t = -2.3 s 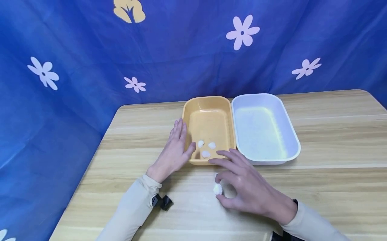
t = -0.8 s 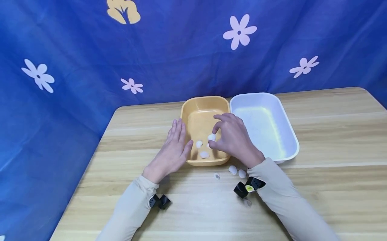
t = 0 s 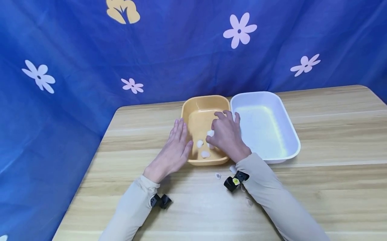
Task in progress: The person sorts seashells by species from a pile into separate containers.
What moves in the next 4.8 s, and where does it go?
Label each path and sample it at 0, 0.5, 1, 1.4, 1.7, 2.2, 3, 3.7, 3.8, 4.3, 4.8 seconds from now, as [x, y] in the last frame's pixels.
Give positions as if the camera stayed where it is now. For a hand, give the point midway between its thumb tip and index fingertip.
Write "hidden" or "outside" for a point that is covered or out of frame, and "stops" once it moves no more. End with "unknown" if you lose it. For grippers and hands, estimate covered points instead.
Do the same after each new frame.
right hand: [201, 136] [197, 136] [196, 136] [202, 129] [210, 130] [224, 147] [231, 171] [234, 176] [235, 177] [232, 179] [231, 182]

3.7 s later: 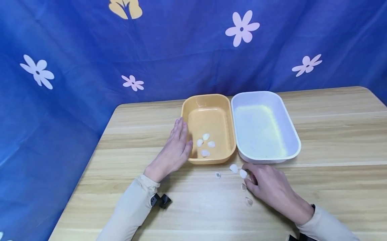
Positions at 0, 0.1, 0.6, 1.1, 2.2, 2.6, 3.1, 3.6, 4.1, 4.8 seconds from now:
white ribbed seashell: [243, 174] [243, 175] [243, 176] [241, 178] [231, 193] [231, 183] [224, 147] [219, 141] [218, 136] [216, 133]
right hand: [235, 175] [235, 176] [232, 178] [231, 182] [222, 196] [222, 184] [216, 149] [210, 142] [209, 137] [207, 133]

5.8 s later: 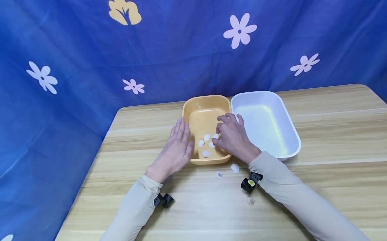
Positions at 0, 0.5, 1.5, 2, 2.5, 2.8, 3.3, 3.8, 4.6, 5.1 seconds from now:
white ribbed seashell: [235, 168] [235, 168] [235, 168] [234, 170] [240, 177] [241, 177] [242, 179] [241, 182] [238, 190] [235, 195]
right hand: [206, 138] [208, 133] [225, 171] [228, 175] [232, 177] [232, 180] [232, 181] [233, 185] [232, 193] [228, 198]

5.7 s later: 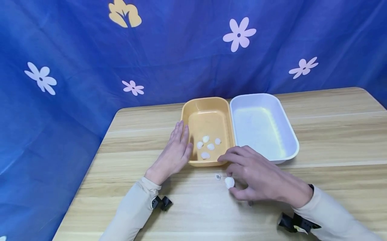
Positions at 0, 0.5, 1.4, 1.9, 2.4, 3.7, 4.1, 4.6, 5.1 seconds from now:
white ribbed seashell: [230, 182] [226, 169] [219, 144] [214, 141] [211, 138] [214, 136] stops
small brown spiral shell: hidden hidden [256, 187] [256, 187] [256, 187] [256, 187] [256, 187] [255, 192] [253, 194]
right hand: [221, 183] [218, 171] [210, 146] [207, 143] [204, 140] [242, 151] [246, 184] [244, 194] [244, 197]

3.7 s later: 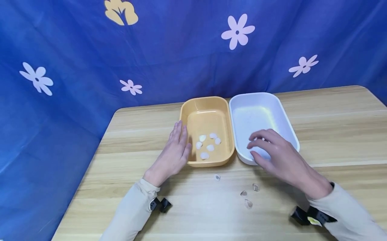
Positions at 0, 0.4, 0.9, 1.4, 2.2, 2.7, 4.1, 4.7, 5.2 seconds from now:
small brown spiral shell: [256, 187] [256, 187] [254, 193] [253, 195] [253, 197] [253, 197] [256, 194] [271, 151] [265, 135]
right hand: [241, 150] [245, 185] [243, 194] [244, 197] [242, 197] [243, 200] [244, 197] [260, 154] [255, 137]

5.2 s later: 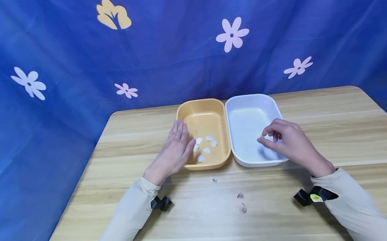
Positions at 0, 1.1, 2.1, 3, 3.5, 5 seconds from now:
small brown spiral shell: [261, 138] [250, 137] [250, 142] stops
small grey-white spiral shell: [214, 180] [214, 180] [214, 180] [213, 182] [217, 182] [221, 186]
right hand: [252, 139] [242, 138] [225, 169] [206, 188] [209, 184] [208, 191]

